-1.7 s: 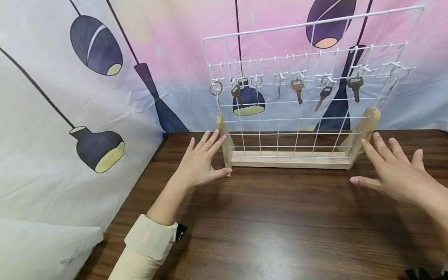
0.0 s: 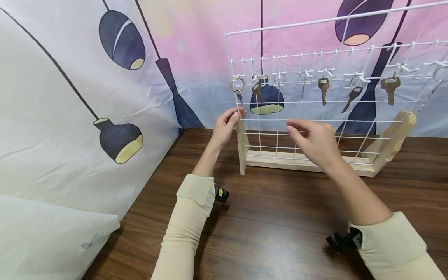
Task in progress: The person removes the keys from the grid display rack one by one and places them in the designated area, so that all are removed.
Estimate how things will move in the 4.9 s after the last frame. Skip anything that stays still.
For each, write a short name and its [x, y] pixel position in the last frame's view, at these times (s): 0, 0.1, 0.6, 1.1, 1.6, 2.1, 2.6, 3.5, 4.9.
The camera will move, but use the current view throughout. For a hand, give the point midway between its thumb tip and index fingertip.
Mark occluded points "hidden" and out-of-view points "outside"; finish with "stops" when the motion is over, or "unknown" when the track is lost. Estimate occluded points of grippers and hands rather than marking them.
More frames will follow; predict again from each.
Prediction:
silver key with large ring: [239, 93] [239, 93] [239, 93] [238, 95] [239, 94] [239, 93] [256, 113] [265, 167] [258, 185]
right hand: [283, 125] [273, 121] [232, 98] [233, 98] [234, 97] [234, 95] [250, 118] [259, 167] [256, 188]

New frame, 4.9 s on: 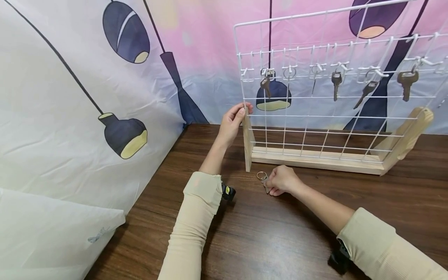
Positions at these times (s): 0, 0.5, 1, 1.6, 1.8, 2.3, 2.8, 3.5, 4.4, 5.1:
silver key with small ring: [265, 84] [265, 84] [265, 84] [265, 84] [265, 84] [268, 83] [266, 87] [269, 79] [286, 115] [281, 162]
right hand: [262, 186] [261, 184] [263, 161] [259, 92] [257, 89] [263, 84] [261, 88] [264, 81] [278, 116] [275, 159]

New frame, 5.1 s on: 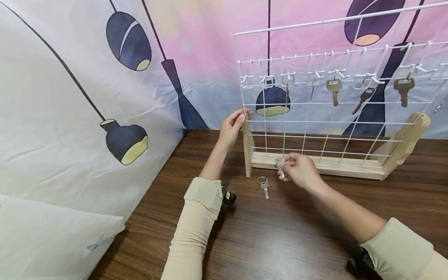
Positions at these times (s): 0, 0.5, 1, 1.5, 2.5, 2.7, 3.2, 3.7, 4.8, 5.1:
silver key with small ring: [281, 166] [279, 182] [276, 186] stops
silver key with small ring: [288, 89] [288, 89] [288, 89] [288, 89] [288, 89] [288, 89] [291, 91] [292, 95] [305, 102] [305, 119]
right hand: [275, 164] [274, 182] [272, 185] [272, 185] [286, 96] [281, 90] [284, 90] [286, 96] [298, 101] [296, 120]

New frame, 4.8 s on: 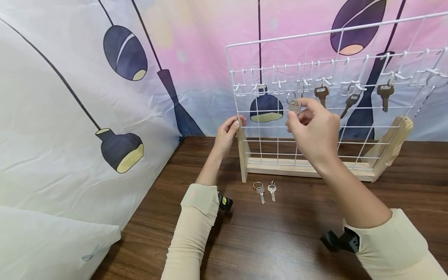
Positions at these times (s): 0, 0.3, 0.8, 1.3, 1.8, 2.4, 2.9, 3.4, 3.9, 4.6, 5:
silver key with small ring: [294, 108] [295, 124] [282, 161] [287, 179] [284, 187] stops
right hand: [288, 107] [287, 125] [276, 162] [280, 181] [278, 190] [275, 191] [277, 191] [278, 190] [280, 171] [300, 101] [299, 91]

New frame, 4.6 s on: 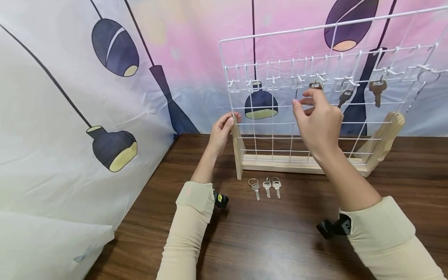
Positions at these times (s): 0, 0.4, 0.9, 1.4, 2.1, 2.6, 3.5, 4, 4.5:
silver key with small ring: [296, 92] [296, 92] [299, 91] [302, 94] [309, 95] [303, 121] [294, 167] [290, 180] [286, 184]
right hand: [294, 97] [293, 88] [294, 90] [297, 92] [303, 95] [296, 122] [286, 170] [284, 184] [280, 186]

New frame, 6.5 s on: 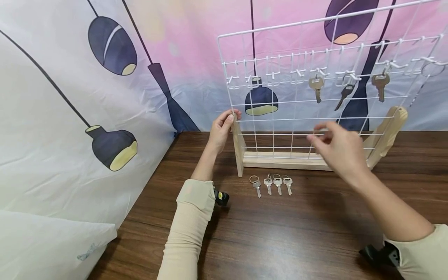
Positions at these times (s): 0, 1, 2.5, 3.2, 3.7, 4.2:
silver key with small ring: [316, 86] [314, 89] [326, 87] [323, 110] [314, 140] [308, 160]
right hand: [306, 133] [310, 83] [322, 88] [317, 111] [309, 139] [302, 159]

